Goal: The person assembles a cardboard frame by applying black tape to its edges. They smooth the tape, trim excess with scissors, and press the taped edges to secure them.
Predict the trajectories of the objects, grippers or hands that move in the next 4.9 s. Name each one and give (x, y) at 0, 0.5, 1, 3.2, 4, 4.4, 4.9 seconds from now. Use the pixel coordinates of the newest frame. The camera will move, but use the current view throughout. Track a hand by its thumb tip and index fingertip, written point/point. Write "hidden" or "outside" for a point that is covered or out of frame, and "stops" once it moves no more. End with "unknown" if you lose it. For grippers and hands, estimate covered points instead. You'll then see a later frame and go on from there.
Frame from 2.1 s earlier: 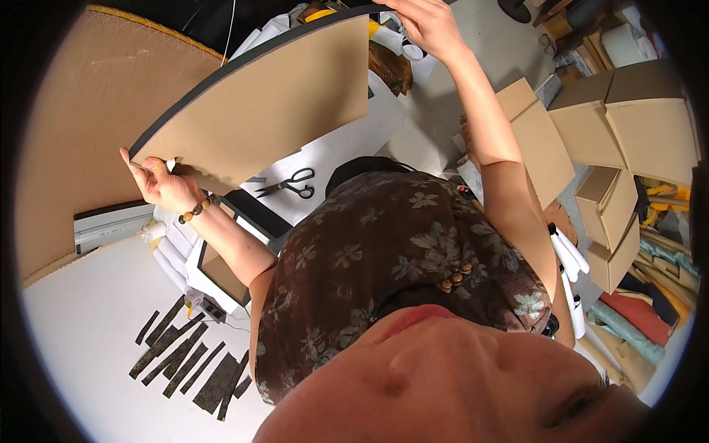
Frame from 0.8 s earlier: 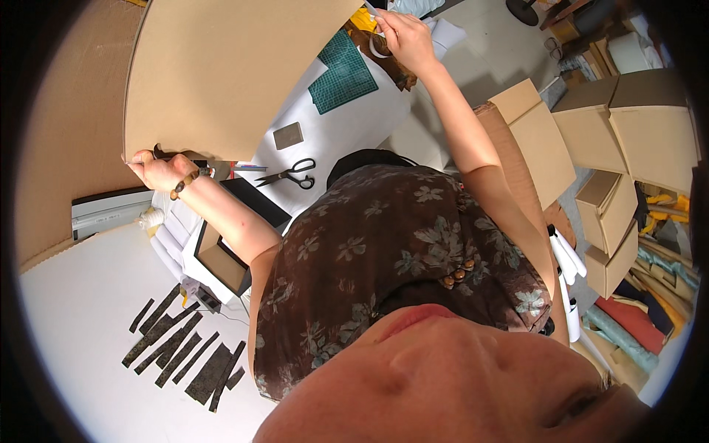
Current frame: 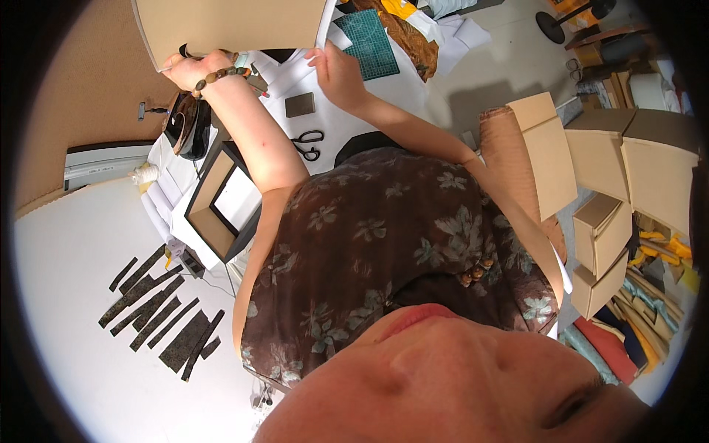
brown cardboard panel: (235, 22) (230, 20) (307, 29) (337, 98) (313, 110) (318, 113) (320, 115)
black tape strip with white backing: (326, 22) (323, 18) (208, 33) (451, 81) (404, 75) (405, 81) (384, 74)
left hand: (173, 53)/(170, 51) (170, 53)/(161, 53) (216, 60)/(193, 53) (412, 85)/(416, 76) (378, 76)/(382, 62) (370, 65)/(374, 61) (364, 69)/(363, 54)
right hand: (317, 55)/(313, 44) (311, 52)/(307, 41) (419, 30)/(437, 6) (453, 50)/(462, 56) (377, 87)/(387, 96) (365, 84)/(366, 87) (358, 92)/(357, 90)

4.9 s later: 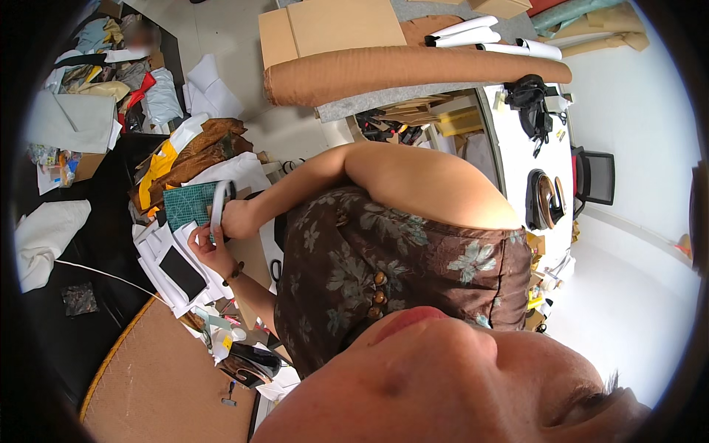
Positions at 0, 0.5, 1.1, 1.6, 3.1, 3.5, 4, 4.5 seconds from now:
black tape strip with white backing: (219, 205) (203, 221) (198, 208) (220, 221) (227, 226) stops
left hand: (212, 226)/(198, 224) (208, 234)/(195, 234) (217, 221)/(211, 218) (209, 221)/(208, 219) (213, 222)/(217, 222) stops
right hand: (233, 232)/(233, 230) (246, 245)/(250, 223) (181, 203)/(183, 203) (207, 218)/(203, 217) (211, 219)/(209, 221) stops

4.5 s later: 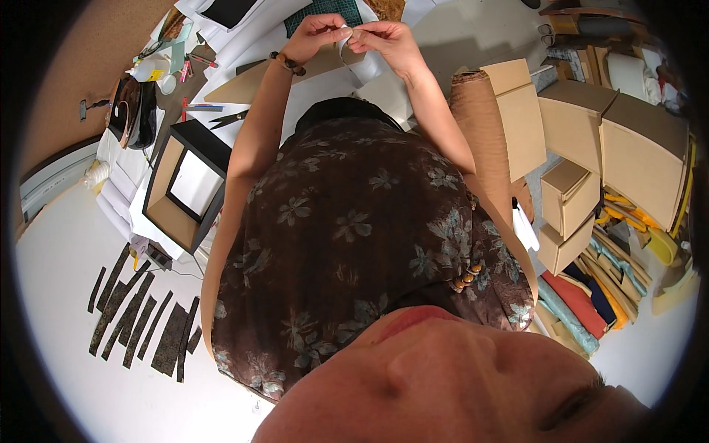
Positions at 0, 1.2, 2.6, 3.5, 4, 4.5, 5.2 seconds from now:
brown cardboard panel: (271, 76) (271, 76) (271, 76) (271, 76) (281, 65) (307, 49) (281, 58)
black tape strip with white backing: (346, 52) (354, 50) (358, 52) (388, 41) (452, 89) (426, 80) (370, 97)
left hand: (343, 33)/(342, 38) (344, 28)/(348, 26) (342, 28)/(346, 27) (344, 21)/(343, 18) (356, 50)/(354, 43) (266, 31)/(262, 16) (196, 53)/(203, 44)
right hand: (357, 34)/(350, 31) (359, 29)/(356, 26) (355, 26)/(357, 27) (435, 40)/(438, 35) (489, 59)/(488, 49) (438, 44)/(437, 37) (363, 55)/(359, 65)

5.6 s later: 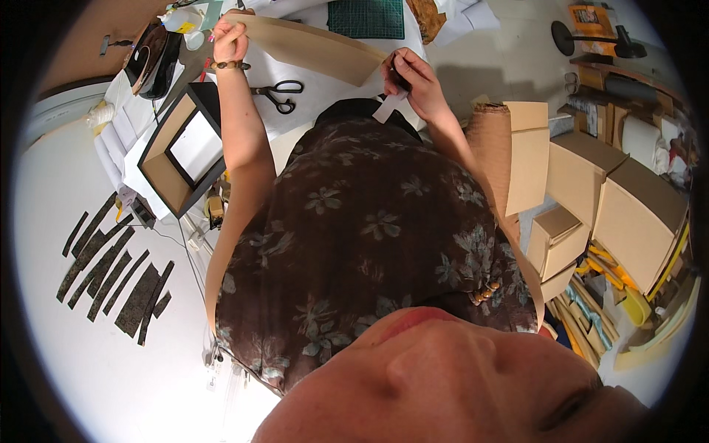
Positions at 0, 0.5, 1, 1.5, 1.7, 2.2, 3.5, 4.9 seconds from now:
brown cardboard panel: (312, 49) (315, 48) (291, 44) (291, 45) (292, 45) (289, 45) (289, 49) (342, 51)
black tape strip with white backing: (391, 102) (393, 90) (391, 92) (389, 97) (389, 98) (375, 72) (370, 74) (346, 20)
left hand: (236, 26)/(245, 17) (245, 13)/(249, 1) (364, 51)/(370, 46) (369, 62)/(365, 57) (367, 64)/(365, 58) (365, 64)/(366, 58) (366, 70)/(364, 60) (267, 11)/(265, 1)
right hand: (400, 59)/(390, 66) (393, 53)/(390, 60) (383, 59)/(384, 65) (381, 63)/(379, 68) (382, 63)/(378, 69) (377, 61)/(377, 66) (377, 67)/(376, 70) (421, 49)/(428, 63)

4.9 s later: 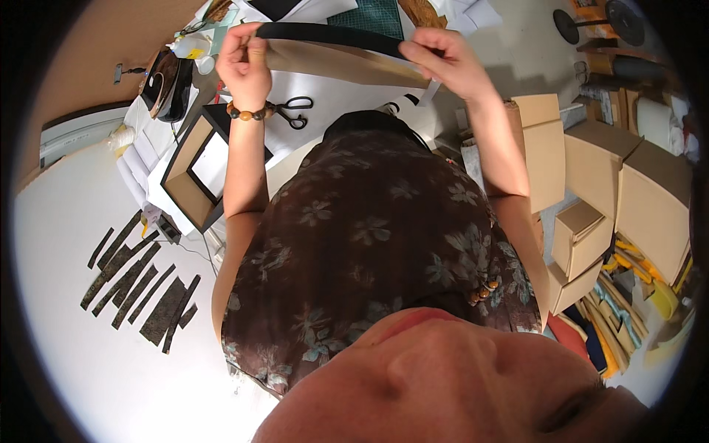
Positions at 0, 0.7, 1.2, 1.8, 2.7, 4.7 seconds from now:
brown cardboard panel: (338, 63) (195, 52) (203, 60) (292, 51) (301, 68) (319, 68)
black tape strip with white backing: (332, 34) (303, 2) (242, 23) (316, 21) (303, 58) (316, 79)
left hand: (262, 35)/(258, 25) (75, 71)/(74, 62) unknown
right hand: (407, 52)/(418, 65) (503, 78)/(509, 80) (242, 50)/(245, 15) (406, 47)/(415, 61) (379, 65)/(387, 78) (387, 85)/(392, 94)

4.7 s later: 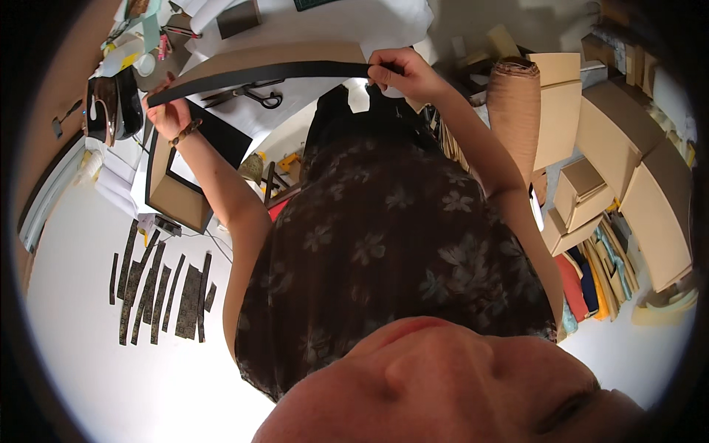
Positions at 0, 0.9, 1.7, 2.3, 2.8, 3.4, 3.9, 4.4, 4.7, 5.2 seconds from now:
brown cardboard panel: (271, 55) (276, 71) (261, 67) (253, 62) (254, 59) (252, 59) hidden hidden hidden hidden
black tape strip with white backing: (271, 71) (272, 106) (267, 92) (254, 77) (250, 67) (253, 60) (259, 58) (260, 56) (254, 57) (251, 62)
left hand: (160, 103)/(153, 97) (147, 119)/(142, 120) (158, 115)/(151, 110) (164, 103)/(158, 96) (149, 99)/(158, 90) (172, 75)/(166, 76) (155, 83)/(160, 78) (212, 58)/(194, 69) (211, 54)/(188, 82) (258, 47)/(250, 48)
right hand: (368, 71)/(376, 80) (360, 97)/(379, 95) (371, 89)/(386, 91) (379, 70)/(387, 82) (381, 62)/(387, 73) (376, 56)/(381, 68) (373, 55)/(378, 68) (370, 55)/(372, 65) (367, 52)/(373, 65) (363, 55)/(366, 67)

